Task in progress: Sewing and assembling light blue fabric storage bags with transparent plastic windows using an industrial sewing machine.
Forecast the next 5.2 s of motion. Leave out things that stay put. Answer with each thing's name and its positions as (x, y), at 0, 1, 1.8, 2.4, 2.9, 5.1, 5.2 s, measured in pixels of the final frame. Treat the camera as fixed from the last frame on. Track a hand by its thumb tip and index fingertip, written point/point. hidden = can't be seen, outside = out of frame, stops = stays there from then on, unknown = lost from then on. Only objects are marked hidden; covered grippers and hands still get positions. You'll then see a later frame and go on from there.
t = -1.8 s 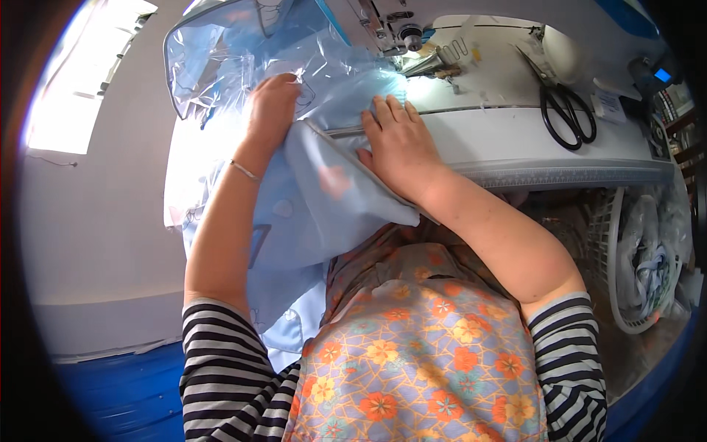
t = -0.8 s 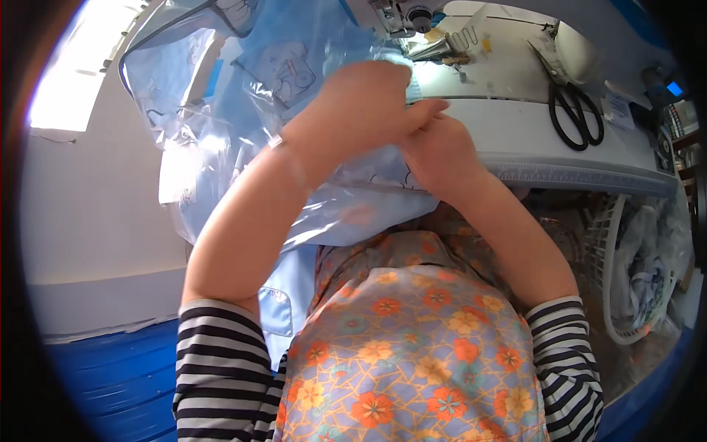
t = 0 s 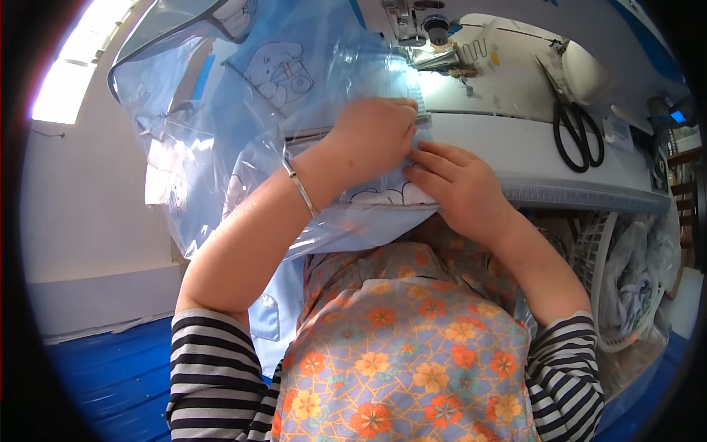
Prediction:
light blue fabric bag with clear plastic panel: (265, 127) (270, 124) (249, 152) (251, 141) (265, 161) (273, 140) (272, 141)
left hand: (409, 127)/(404, 129) (404, 130)/(419, 93) (283, 106)/(268, 76) (271, 203)/(277, 187) (376, 263)/(370, 247) (403, 116)/(412, 87) (401, 115)/(408, 88)
right hand: (437, 184)/(411, 169) (429, 179)/(404, 166) (372, 133)/(359, 112) (344, 179)/(346, 163) (400, 211)/(388, 203) (389, 211)/(379, 217) (407, 214)/(399, 217)

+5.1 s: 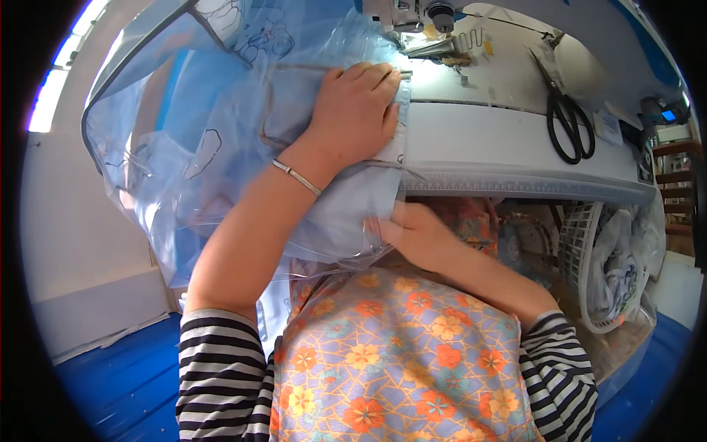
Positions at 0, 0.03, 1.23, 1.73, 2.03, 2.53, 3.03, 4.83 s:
light blue fabric bag with clear plastic panel: (249, 138) (247, 140) (210, 179) (236, 142) (260, 132) (262, 130) (299, 150) (253, 211)
black-handled scissors: (563, 110) (563, 110) (428, 126) (536, 103) (541, 87) stops
pale blue ribbon strip: hidden hidden hidden hidden hidden (616, 270) (627, 254) (493, 201)
left hand: (387, 106)/(397, 76) (386, 105)/(392, 77) (391, 79)/(391, 76) (373, 81)/(377, 75) (362, 84)/(366, 79) (349, 85)/(357, 77) (365, 86)/(379, 76) (472, 178)/(473, 191)
right hand: (378, 209)/(367, 215) (397, 210)/(388, 213) (395, 106)/(417, 120) (541, 130)/(548, 112) (619, 244)/(621, 243) (624, 278)/(622, 278) (647, 265)/(643, 259) (546, 158)/(533, 180)

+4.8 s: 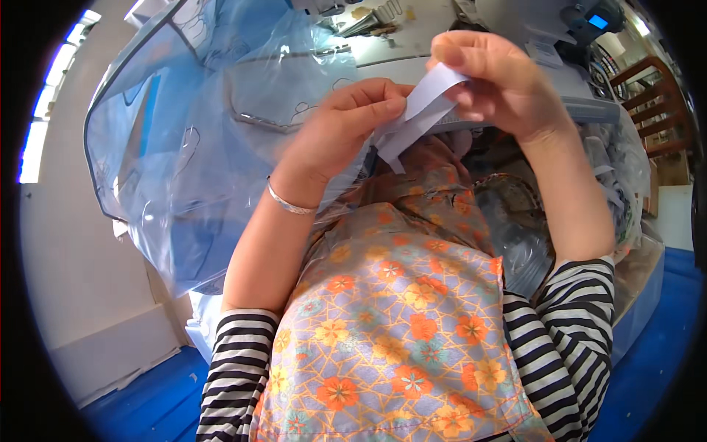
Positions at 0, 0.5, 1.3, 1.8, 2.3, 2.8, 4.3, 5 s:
light blue fabric bag with clear plastic panel: (221, 138) (221, 138) (215, 126) (219, 125) (213, 129) (202, 125) (210, 112) (209, 111)
pale blue ribbon strip: (422, 108) (392, 240) (267, 278) (270, 276) hidden hidden hidden hidden
left hand: (403, 99)/(410, 114) (352, 227)/(355, 223) (328, 54)/(326, 52) (331, 56)/(325, 55) (328, 54)/(328, 53) (321, 69)/(322, 62) (339, 79)/(341, 60) (333, 71)/(339, 45)
right hand: (441, 49)/(446, 77) (385, 174)/(384, 169) (264, 172)/(277, 195) (358, 75)/(371, 40) (352, 93)/(341, 77) (352, 81)/(354, 77) (362, 137)/(340, 125) (361, 54)/(361, 51)

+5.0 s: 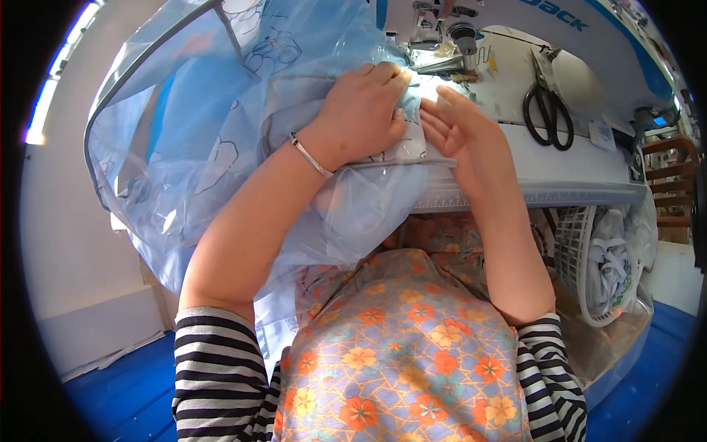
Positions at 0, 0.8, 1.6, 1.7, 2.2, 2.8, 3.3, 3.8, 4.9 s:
light blue fabric bag with clear plastic panel: (243, 138) (242, 138) (245, 137) (243, 131) (241, 137) (245, 123) (249, 113) (251, 108) (258, 132)
left hand: (397, 110)/(409, 80) (396, 109)/(401, 93) (394, 99)/(405, 81) (394, 105)/(405, 85) (398, 103)/(402, 86) (405, 124)/(406, 101) (404, 124)/(402, 84) (403, 120)/(403, 80) (374, 50)/(371, 48)
right hand: (441, 105)/(431, 93) (436, 84)/(427, 70) (470, 50)/(471, 41) (471, 49)/(473, 39) (430, 212)/(409, 192) (424, 188)/(404, 172) (437, 196)/(418, 180) (432, 192)/(417, 177) (432, 166)/(408, 144)

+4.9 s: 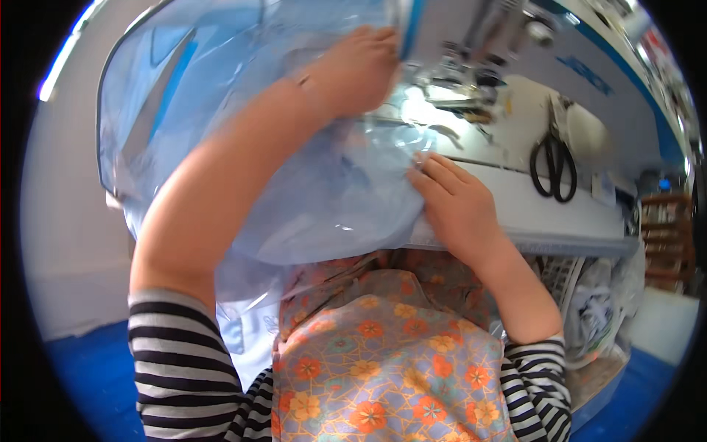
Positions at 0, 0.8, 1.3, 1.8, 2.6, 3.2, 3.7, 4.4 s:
light blue fabric bag with clear plastic panel: (265, 138) (258, 159) (278, 149) (255, 147) (265, 132) (267, 161) (249, 190) (267, 172)
left hand: (394, 74)/(391, 70) (431, 47)/(448, 37) (420, 43)/(433, 40) (367, 77)/(374, 70) (358, 122)/(374, 90) (247, 200)/(251, 164) (211, 202)/(201, 171) (419, 189)/(412, 172)
right hand: (432, 199)/(412, 176) (455, 189)/(433, 174) (444, 191)/(424, 171) (439, 195)/(423, 169) (433, 201)/(416, 171) (405, 270)/(384, 236) (386, 267)/(385, 259) (376, 248)/(368, 237)

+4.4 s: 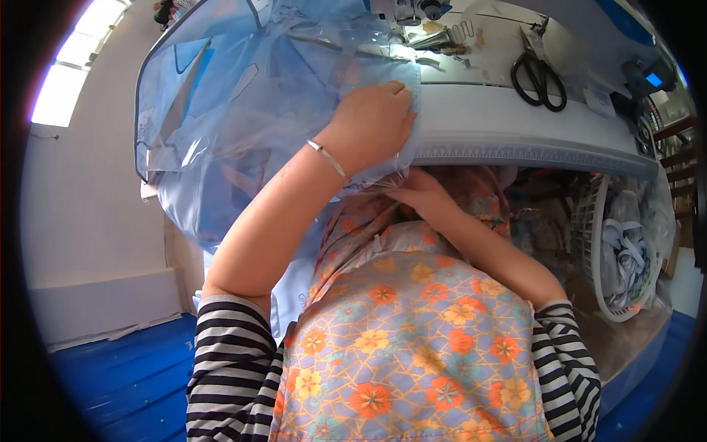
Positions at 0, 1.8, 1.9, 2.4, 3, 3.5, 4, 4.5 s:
light blue fabric bag with clear plastic panel: (282, 122) (287, 111) (291, 108) (286, 127) (289, 128) (287, 116) (287, 99) (295, 98)
left hand: (412, 115)/(404, 104) (413, 95)/(410, 80) (413, 121)/(412, 93) (352, 177)/(362, 166) (400, 174)/(402, 166) (403, 137)/(396, 132) (403, 88)/(400, 83) (386, 116)/(396, 91)
right hand: (387, 182)/(379, 174) (388, 191)/(375, 190) (392, 191)/(379, 188) (397, 228)/(382, 216) (421, 202)/(402, 188) (420, 185)/(401, 173) (431, 119)/(407, 106) (436, 144)/(407, 126)

